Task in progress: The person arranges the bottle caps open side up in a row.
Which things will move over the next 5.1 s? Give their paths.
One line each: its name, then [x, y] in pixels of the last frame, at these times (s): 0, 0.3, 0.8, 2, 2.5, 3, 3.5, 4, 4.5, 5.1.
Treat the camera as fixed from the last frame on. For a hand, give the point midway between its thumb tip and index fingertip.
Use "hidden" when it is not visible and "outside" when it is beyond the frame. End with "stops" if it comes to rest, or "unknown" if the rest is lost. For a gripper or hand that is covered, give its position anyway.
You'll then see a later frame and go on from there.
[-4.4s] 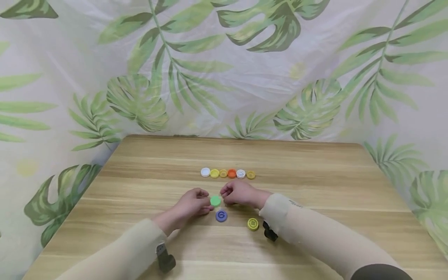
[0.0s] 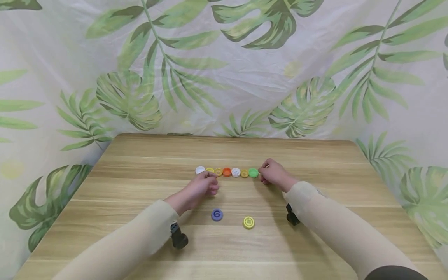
blue bottle cap: [217, 215] [217, 215] [217, 215] [234, 174] [242, 165] [257, 164] [266, 172] [268, 174] [263, 172] [262, 172]
left hand: [209, 178] [201, 193] [204, 205] [223, 171] [230, 161] [245, 158] [257, 165] [260, 167] [244, 163] [237, 189]
right hand: [252, 170] [241, 179] [222, 200] [226, 175] [237, 162] [251, 160] [257, 166] [258, 168] [257, 167] [255, 183]

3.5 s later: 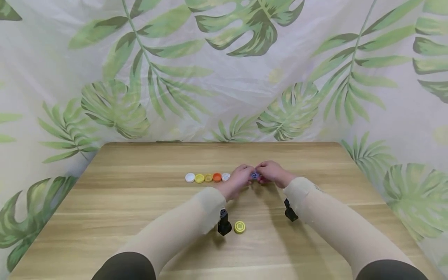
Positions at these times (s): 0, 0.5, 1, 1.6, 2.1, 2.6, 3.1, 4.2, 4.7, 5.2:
yellow bottle cap with printed top: [239, 227] [239, 227] [239, 227] [239, 227] [239, 227] [239, 227] [239, 227] [239, 200] [247, 177] [255, 170]
left hand: [247, 169] [250, 171] [234, 168] [227, 194] [224, 209] [224, 219] [227, 218] [230, 194] [235, 175] [244, 167]
right hand: [247, 170] [248, 173] [247, 171] [245, 187] [239, 208] [235, 220] [235, 225] [234, 200] [240, 175] [250, 167]

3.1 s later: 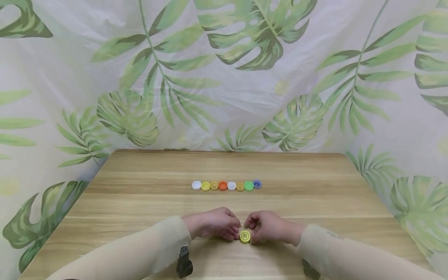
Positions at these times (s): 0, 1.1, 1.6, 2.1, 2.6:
yellow bottle cap with printed top: [245, 236] [245, 209] [253, 186] [261, 179] [270, 181]
left hand: [233, 226] [236, 203] [241, 184] [250, 175] [258, 178]
right hand: [241, 234] [240, 208] [246, 184] [256, 176] [267, 181]

